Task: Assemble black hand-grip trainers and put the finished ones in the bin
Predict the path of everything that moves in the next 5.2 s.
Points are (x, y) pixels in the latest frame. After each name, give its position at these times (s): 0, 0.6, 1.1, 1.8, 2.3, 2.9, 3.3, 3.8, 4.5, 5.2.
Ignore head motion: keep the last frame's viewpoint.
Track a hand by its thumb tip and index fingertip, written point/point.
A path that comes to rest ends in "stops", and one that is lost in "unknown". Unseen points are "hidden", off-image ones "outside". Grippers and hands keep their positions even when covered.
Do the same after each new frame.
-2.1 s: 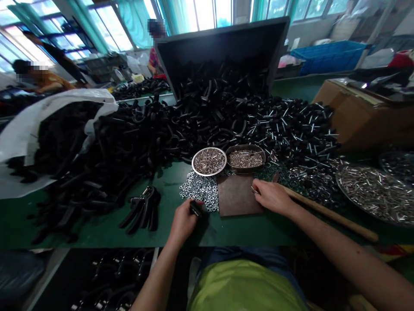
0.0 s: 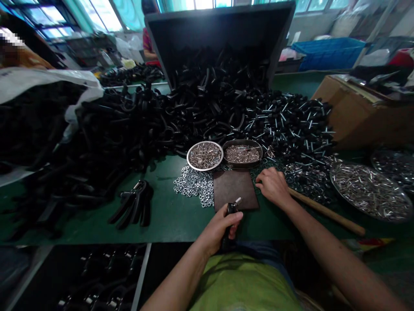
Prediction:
black straight grip handle: (228, 223) (233, 221) (229, 220) (229, 214) (223, 208) (218, 199) (224, 198) (228, 199) (228, 201) (231, 202)
metal coil spring: (237, 202) (236, 193) (239, 198) (220, 191) (218, 189) (221, 181) (227, 186) (231, 186) (233, 187) (235, 188)
adjusting screw with black knob: hidden hidden (272, 150) (247, 190) (233, 202) (229, 195) (230, 197) (233, 197) (234, 199) (235, 201)
left hand: (242, 214)/(238, 216) (230, 193)/(243, 208) (235, 204)/(240, 215) (223, 195)/(226, 198) (222, 195)/(224, 202) (227, 197)/(215, 191) (233, 204)/(224, 192) (237, 207)/(227, 192) (234, 207)/(230, 193) (235, 209)/(232, 188)
right hand: (258, 183)/(259, 184) (236, 199)/(235, 199) (267, 153)/(267, 151) (251, 192)/(248, 187) (234, 192)/(228, 196) (232, 190)/(230, 194) (221, 166)/(220, 167) (211, 156)/(210, 158) (229, 191)/(226, 194) (245, 158)/(246, 157)

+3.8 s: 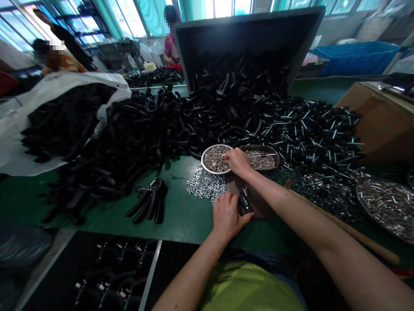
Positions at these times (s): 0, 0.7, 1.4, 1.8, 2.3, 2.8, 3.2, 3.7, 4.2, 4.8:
black straight grip handle: (242, 206) (242, 208) (245, 209) (235, 197) (239, 207) (240, 208) (245, 204) stops
metal coil spring: (246, 193) (248, 194) (250, 196) (248, 189) (243, 187) (250, 193) (254, 188) (254, 192) stops
adjusting screw with black knob: (247, 205) (248, 207) (250, 209) (243, 201) (234, 191) (240, 195) (244, 198) (249, 202) stops
wooden-handled hammer: (338, 222) (338, 222) (338, 222) (338, 222) (338, 222) (338, 222) (338, 222) (337, 218) (306, 219) (334, 220)
left hand: (252, 215)/(242, 199) (248, 215)/(244, 200) (250, 217)/(247, 195) (243, 194)/(238, 188) (230, 188)/(241, 195) (246, 192)/(249, 194) (252, 213)/(252, 191) (251, 213)/(245, 194) stops
right hand: (226, 160)/(225, 162) (244, 198)/(241, 201) (260, 165)/(261, 164) (261, 158)/(261, 159) (248, 195)/(249, 197) (252, 197)/(249, 193) (255, 197)/(253, 198) (309, 206)/(313, 206) (276, 203)/(268, 193) (302, 199)/(298, 185)

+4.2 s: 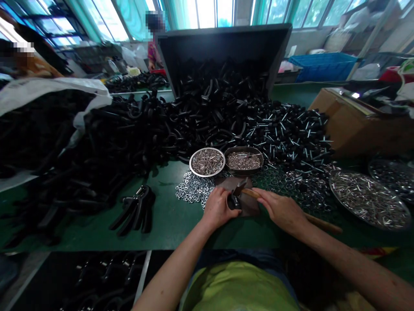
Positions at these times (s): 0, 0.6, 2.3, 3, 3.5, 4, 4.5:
black straight grip handle: (232, 201) (232, 201) (252, 209) (251, 237) (244, 222) (224, 222) (223, 229)
metal coil spring: (240, 191) (239, 191) (246, 178) hidden hidden hidden (236, 200)
adjusting screw with black knob: (236, 201) (237, 201) hidden (255, 215) (244, 215) (232, 209) (234, 219)
wooden-handled hammer: (285, 210) (309, 209) stops
black hooked grip handle: hidden hidden (158, 151) (224, 218) (230, 218) (206, 211) (207, 215)
left hand: (239, 210)/(234, 194) (239, 211)/(233, 194) (125, 139)/(151, 145) (251, 228)/(230, 204) (241, 223)/(230, 200) (224, 214)/(212, 194) (223, 223)/(212, 195)
right hand: (260, 199)/(252, 190) (283, 193)/(280, 181) (246, 190)/(246, 195) (245, 205)/(245, 216) (246, 196)/(241, 211) (236, 188)/(240, 184) (236, 193)/(236, 194)

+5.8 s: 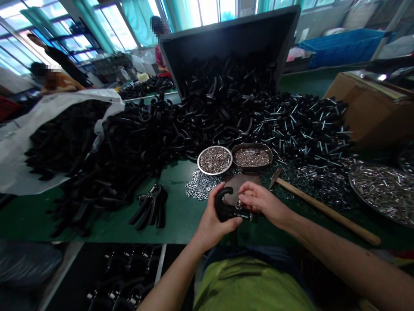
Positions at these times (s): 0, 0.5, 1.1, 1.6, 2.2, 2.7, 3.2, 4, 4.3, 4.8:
black straight grip handle: (238, 226) (249, 238) (247, 215) (247, 215) (247, 215) (247, 215) (247, 215) (247, 215) (246, 222) (259, 214)
metal coil spring: (239, 204) (242, 206) (241, 192) (241, 192) (241, 192) (241, 192) (241, 192) (241, 192) (243, 196) (247, 205)
adjusting screw with black knob: (249, 217) (250, 208) (252, 200) (252, 200) (252, 200) (252, 200) (252, 200) (252, 200) (254, 204) (259, 213)
black hooked grip handle: (221, 208) (229, 217) (230, 208) (230, 208) (230, 208) (230, 208) (230, 208) (231, 202) (233, 200) (207, 198)
left hand: (239, 218)/(223, 184) (247, 228)/(233, 196) (219, 170)/(217, 167) (214, 160)/(211, 160) (219, 181)/(220, 182) (217, 193)/(214, 198) (210, 164)/(210, 163) (238, 211)/(228, 205) (231, 207)/(230, 205) (204, 205)/(207, 197)
right hand: (238, 196)/(239, 196) (236, 211)/(238, 212) (230, 168)/(232, 170) (219, 160)/(219, 160) (242, 183)/(237, 184) (239, 184)/(234, 185) (245, 177)/(242, 177) (229, 169)/(225, 164) (239, 211)/(238, 192) (260, 218)/(246, 203)

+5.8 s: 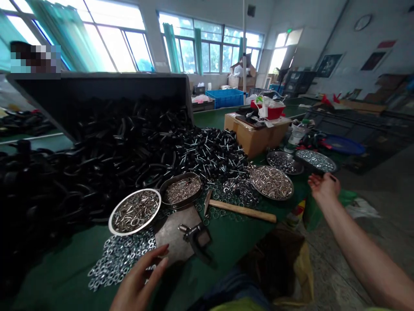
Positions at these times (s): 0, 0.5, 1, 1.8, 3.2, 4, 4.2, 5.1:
black straight grip handle: (198, 246) (198, 246) (198, 246) (185, 251) (176, 297) (182, 296) (185, 269) (179, 260)
metal coil spring: (184, 229) (184, 229) (184, 229) (185, 225) (174, 246) (174, 258) (175, 238) (171, 233)
adjusting screw with black knob: (197, 230) (197, 230) (197, 230) hidden (184, 252) hidden hidden (184, 236)
black hooked grip handle: hidden hidden hidden (56, 288) (158, 290) (160, 283) (165, 253) (158, 263)
left hand: (167, 262)/(169, 248) (153, 263)/(159, 254) (32, 258)/(35, 250) (35, 279)/(33, 278) (170, 266)/(166, 248) (179, 282)/(160, 249) (182, 258)/(166, 233) (120, 210)/(118, 213)

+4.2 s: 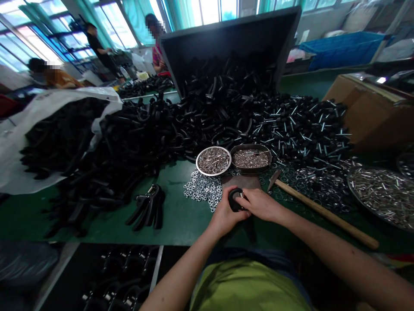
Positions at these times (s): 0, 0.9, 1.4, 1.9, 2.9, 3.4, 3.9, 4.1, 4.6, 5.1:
black straight grip handle: (249, 223) (244, 214) (244, 214) (244, 214) (243, 215) (243, 216) (243, 216) (243, 215) (232, 214) (233, 210)
adjusting screw with black knob: hidden (248, 198) (248, 198) (248, 198) (248, 199) hidden hidden hidden hidden (233, 195)
wooden-handled hammer: (320, 210) (320, 210) (320, 210) (320, 210) (301, 197) (289, 217) (289, 218) (291, 218) (335, 205) hidden
black hooked grip handle: (232, 202) (227, 206) (227, 206) (227, 209) (228, 201) (229, 200) (229, 200) (229, 200) (236, 197) (252, 211)
left hand: (249, 214)/(238, 188) (205, 156)/(204, 158) (221, 189)/(220, 190) (231, 195)/(229, 198) (230, 207)/(236, 194) (228, 207)/(229, 195) (227, 208)/(227, 196) (228, 208)/(229, 196) (238, 204)/(238, 194) (253, 222)/(249, 208)
right hand: (238, 198)/(241, 201) (221, 161)/(219, 162) (236, 176)/(234, 176) (233, 185)/(231, 185) (278, 185)/(271, 176) (261, 208)/(250, 198) (264, 207)/(253, 194) (268, 207)/(256, 194) (296, 189)/(291, 180) (255, 160)/(257, 161)

